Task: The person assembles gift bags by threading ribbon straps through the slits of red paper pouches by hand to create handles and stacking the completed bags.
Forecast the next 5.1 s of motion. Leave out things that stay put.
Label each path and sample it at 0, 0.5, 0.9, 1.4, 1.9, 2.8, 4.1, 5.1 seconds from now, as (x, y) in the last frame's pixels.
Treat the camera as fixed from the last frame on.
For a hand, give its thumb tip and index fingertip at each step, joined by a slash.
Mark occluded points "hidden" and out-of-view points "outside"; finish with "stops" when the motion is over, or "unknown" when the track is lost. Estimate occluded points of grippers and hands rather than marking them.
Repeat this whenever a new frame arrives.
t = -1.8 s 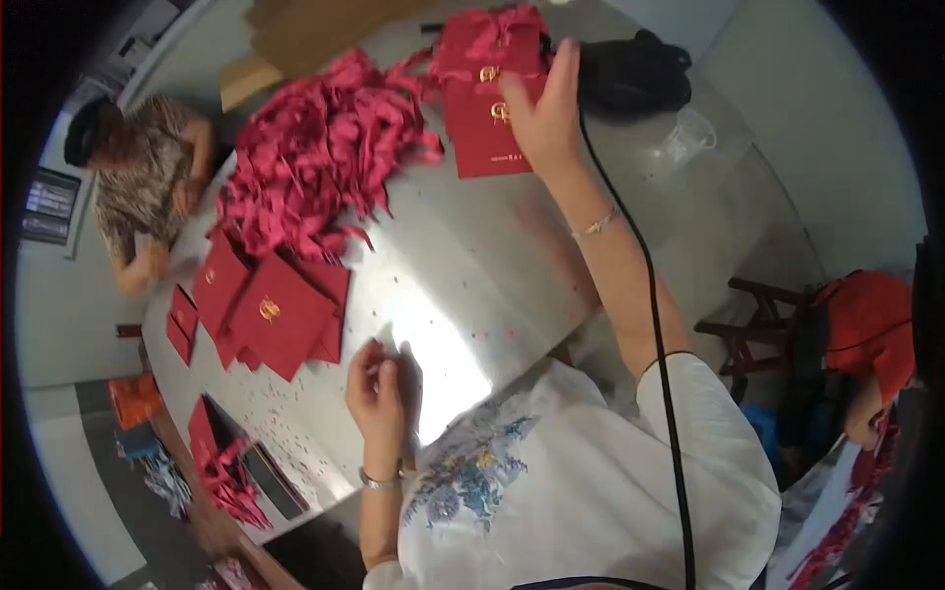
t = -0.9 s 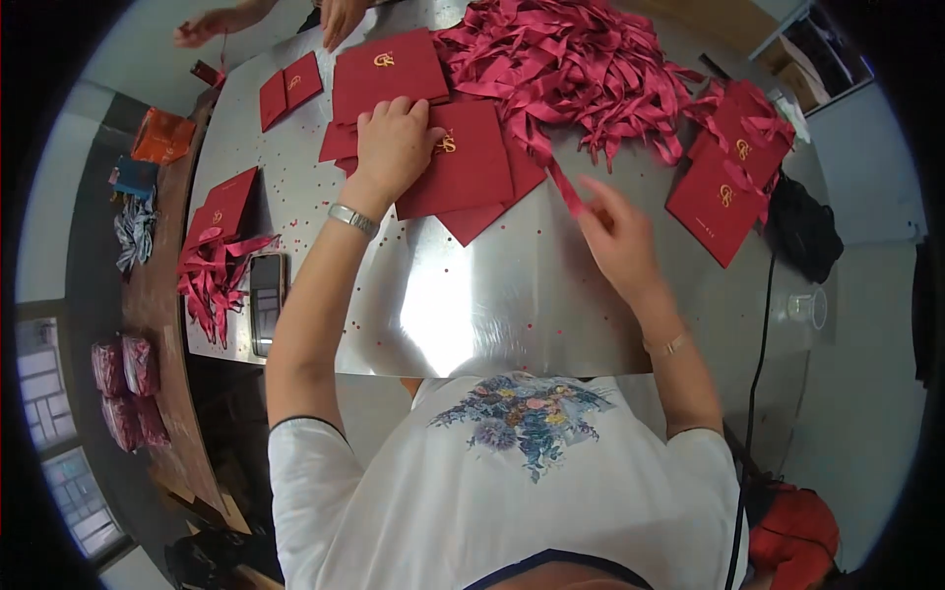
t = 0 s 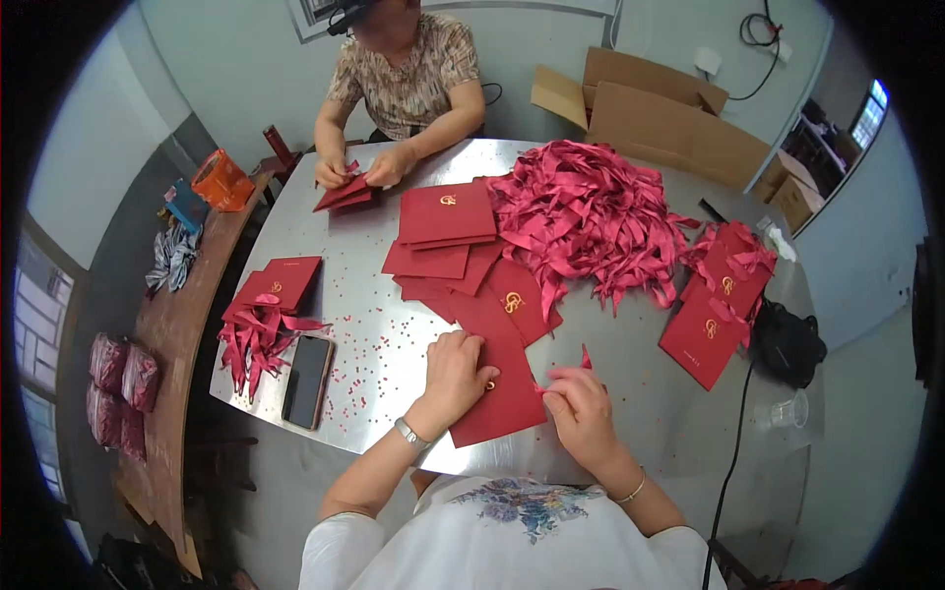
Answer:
red paper gift bag with gold logo: (493, 389) (506, 434) (507, 433) (508, 434) (512, 443) (503, 435) (515, 425) (515, 421)
pink satin ribbon: (582, 364) (587, 384) (582, 382) (580, 379) (587, 392) (517, 387) (569, 415) (519, 375)
left hand: (492, 372)/(480, 341) (504, 407)/(506, 406) (508, 413)/(511, 396) (507, 412)/(514, 395) (506, 414)/(516, 401) (441, 340)/(441, 343) (444, 396)/(443, 397) (478, 418)/(482, 407)
right hand: (548, 393)/(551, 391) (524, 403)/(529, 390) (531, 411)/(537, 406) (530, 408)/(532, 404) (519, 403)/(520, 397) (517, 408)/(527, 391) (595, 455)/(583, 434) (499, 429)/(506, 420)

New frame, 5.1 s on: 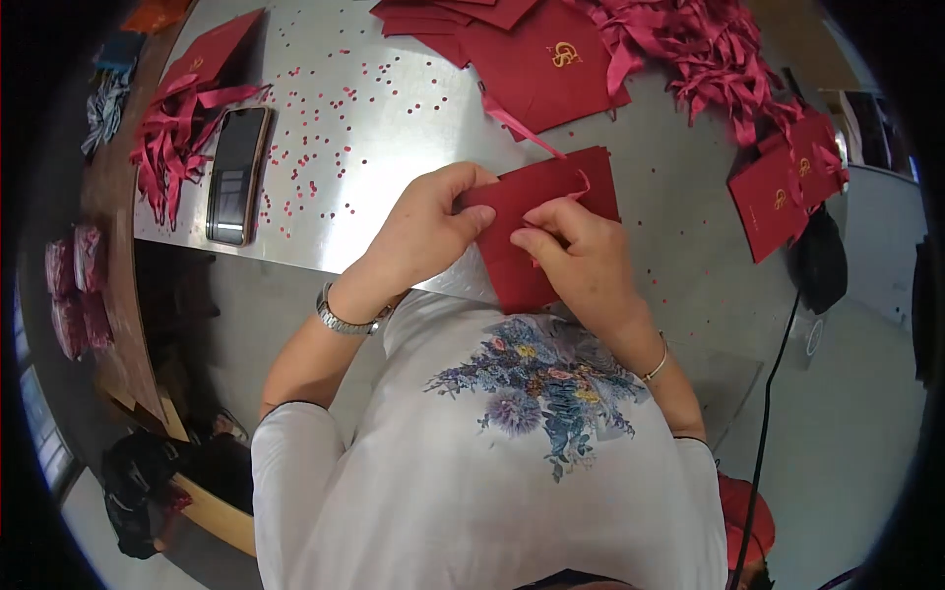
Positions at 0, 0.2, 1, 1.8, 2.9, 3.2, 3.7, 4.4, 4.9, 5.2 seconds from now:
red paper gift bag with gold logo: (543, 226) (540, 222) (553, 217) (559, 220) (568, 238) (568, 238) (569, 237) (562, 233) stops
pink satin ribbon: (561, 159) (558, 154) (541, 146) (540, 157) (575, 163) (569, 164) (561, 167) (565, 179) (561, 251) (557, 248)
left hand: (489, 212)/(496, 196) (490, 213)/(494, 195) (480, 219)/(477, 208) (489, 203)/(490, 187) (507, 208)/(509, 198) (505, 214)/(506, 208) (506, 220)/(503, 214) (499, 209)/(506, 213) (497, 197)/(503, 197) (499, 193)/(502, 191)
right hand: (520, 235)/(530, 222) (524, 220)/(531, 209) (514, 216)/(525, 220) (506, 209)/(524, 214) (537, 213)/(553, 223) (526, 220)/(542, 230) (522, 213)/(536, 222) (508, 229)/(534, 228) (579, 285)/(579, 254) (567, 283)/(573, 254)

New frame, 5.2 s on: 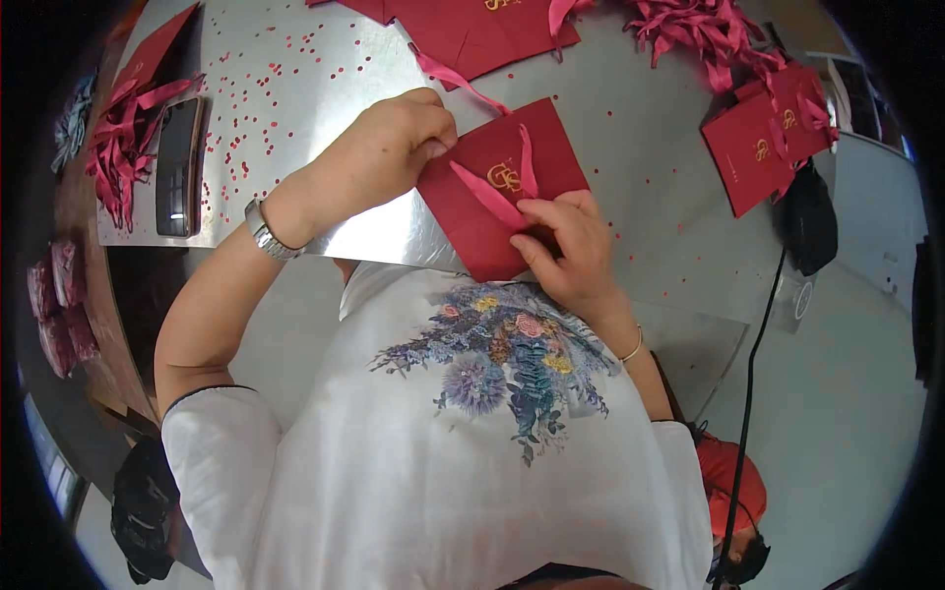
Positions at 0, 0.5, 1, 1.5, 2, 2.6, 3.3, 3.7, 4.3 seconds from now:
red paper gift bag with gold logo: (505, 187) (500, 180) (503, 178) (510, 181) (511, 183) (434, 175) (441, 202) (437, 209) (425, 219)
pink satin ribbon: (502, 204) (479, 130) (483, 130) (492, 109) (450, 94) (445, 70) (451, 94) (458, 99) (463, 104)
pink satin ribbon: hidden hidden hidden hidden (571, 4) (583, 72) (544, 76) (545, 78) (541, 88)
left hand: (435, 150)/(438, 147) (374, 36)/(381, 25) (452, 72)/(470, 67) (466, 94)/(475, 80) (418, 133)/(428, 116) (398, 120)/(402, 90) (436, 160)/(438, 136) (432, 148)/(442, 137) (430, 156)/(443, 147)
right hand: (518, 241)/(520, 209) (513, 236)/(509, 188) (510, 239)/(507, 195) (507, 239)/(507, 197) (561, 50)/(553, 38) (549, 140)/(551, 134) (467, 146)/(484, 156) (457, 157)/(476, 160) (448, 175)/(484, 176)

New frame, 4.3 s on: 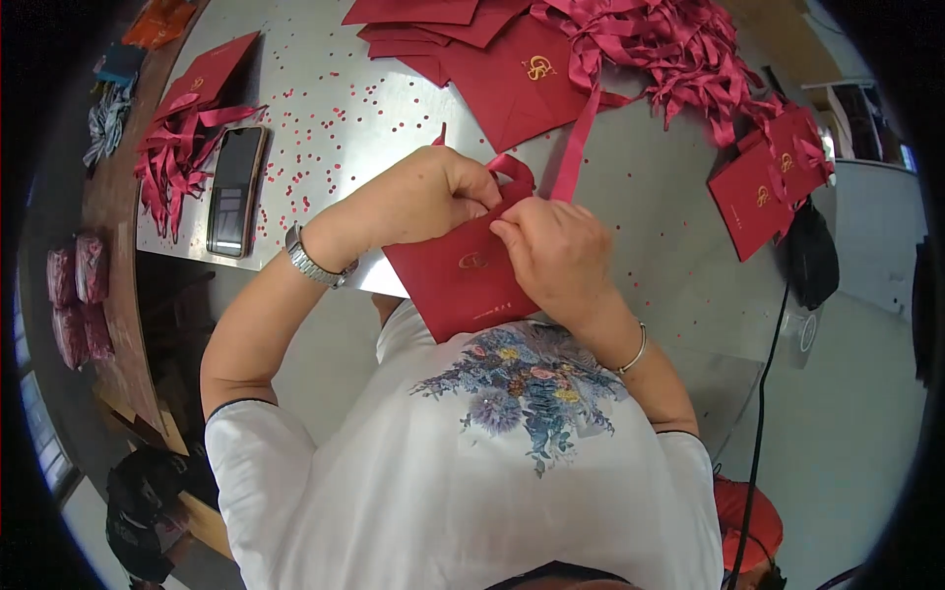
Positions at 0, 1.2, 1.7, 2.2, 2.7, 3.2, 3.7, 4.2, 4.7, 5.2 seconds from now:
red paper gift bag with gold logo: (472, 265) (457, 251) (470, 249) (478, 230) (478, 226) (480, 255) stops
pink satin ribbon: (508, 167) (477, 156) (492, 153) (484, 148) (480, 153) (493, 159) stops
pink satin ribbon: (573, 155) (575, 178) (544, 187) (574, 182) (549, 166) (516, 205) (522, 208) (520, 205) stops
left hand: (478, 210)/(489, 203) (373, 147)/(371, 143) (383, 182)/(379, 177) (393, 161)/(392, 160) (403, 169)/(393, 160) (424, 238)/(418, 218) (428, 250)/(421, 234) (428, 242)/(423, 229) (429, 239)/(423, 229) (422, 237)/(419, 219)
right hand: (494, 228)/(525, 230) (506, 245)/(523, 244) (618, 203)/(622, 194) (689, 235)/(684, 208) (640, 175)/(630, 142) (482, 254)/(482, 246) (459, 248)/(479, 258) (451, 244)/(468, 253) stops

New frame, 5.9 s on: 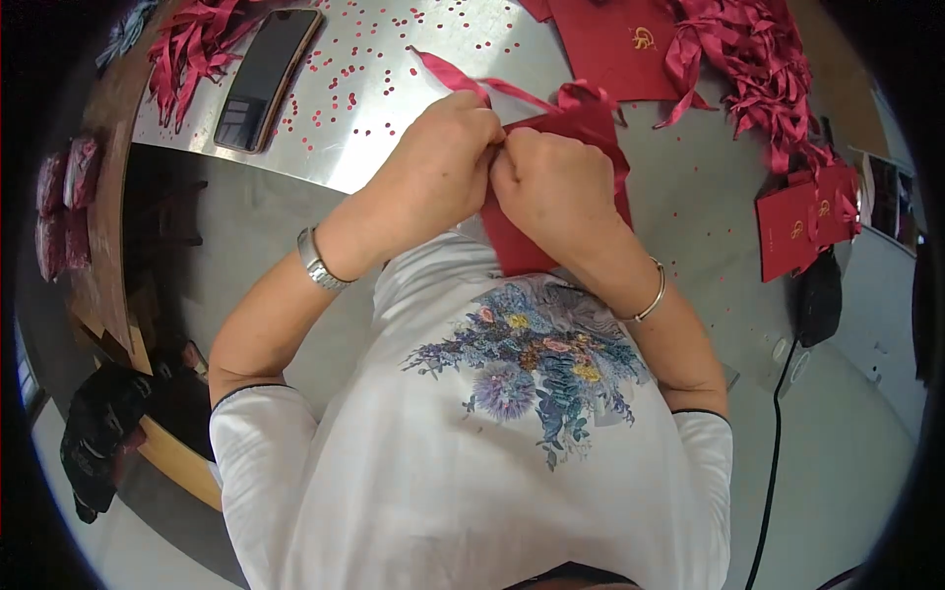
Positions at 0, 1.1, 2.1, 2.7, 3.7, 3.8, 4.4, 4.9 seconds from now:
red paper gift bag with gold logo: (555, 192) (560, 192) (552, 187) (562, 187) (590, 173) (601, 180) (789, 232) (789, 215)
pink satin ribbon: (582, 94) (586, 98) (579, 96) (581, 97) hidden hidden (815, 162) hidden
pink satin ribbon: (610, 159) (598, 226) (535, 141) (584, 127) (628, 101) (632, 102) (822, 227) (823, 214)
left hand: (483, 151)/(489, 148) (485, 146)/(485, 146) (495, 53)/(509, 52) (531, 134)/(517, 120) (544, 107)/(548, 100) (547, 103)/(555, 93) (610, 157)/(646, 119) (546, 184)/(569, 165)
right hand: (502, 162)/(514, 169) (564, 240)/(607, 191) (550, 245)/(603, 178) (549, 245)/(595, 178) (633, 192)/(638, 120) (636, 204)/(634, 131) (780, 259)/(792, 253) (746, 230)/(774, 227)

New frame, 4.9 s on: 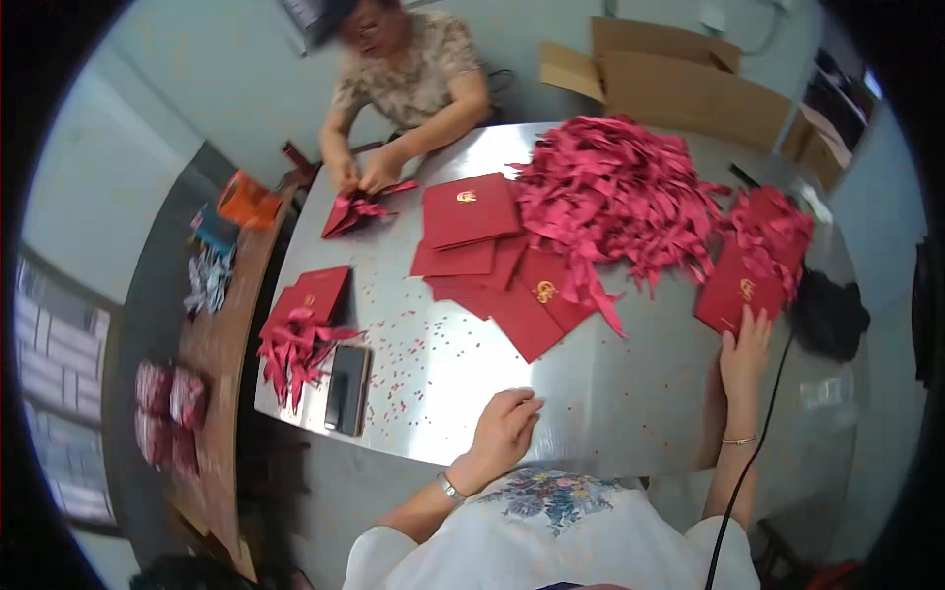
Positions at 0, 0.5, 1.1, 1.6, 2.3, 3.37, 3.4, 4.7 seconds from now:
red paper gift bag with gold logo: (539, 305) (539, 305) (539, 305) (539, 305) (539, 305) (575, 377) (575, 379) (545, 428)
pink satin ribbon: (604, 304) (604, 304) (604, 304) (604, 304) (604, 304) (604, 304) (604, 304) (589, 356)
left hand: (535, 419)/(540, 402) (468, 374)/(452, 344) (500, 415)/(488, 388) (493, 428)/(465, 400) (506, 343)/(485, 316) (574, 355)/(585, 329) (573, 357)/(583, 331) (546, 402)/(546, 389)
right hand: (726, 336)/(747, 309) (677, 362)/(696, 329) (576, 423)/(569, 402) (575, 418)/(567, 404) (611, 344)/(612, 318) (650, 382)/(638, 359) (642, 378)/(629, 358) (572, 406)/(573, 389)

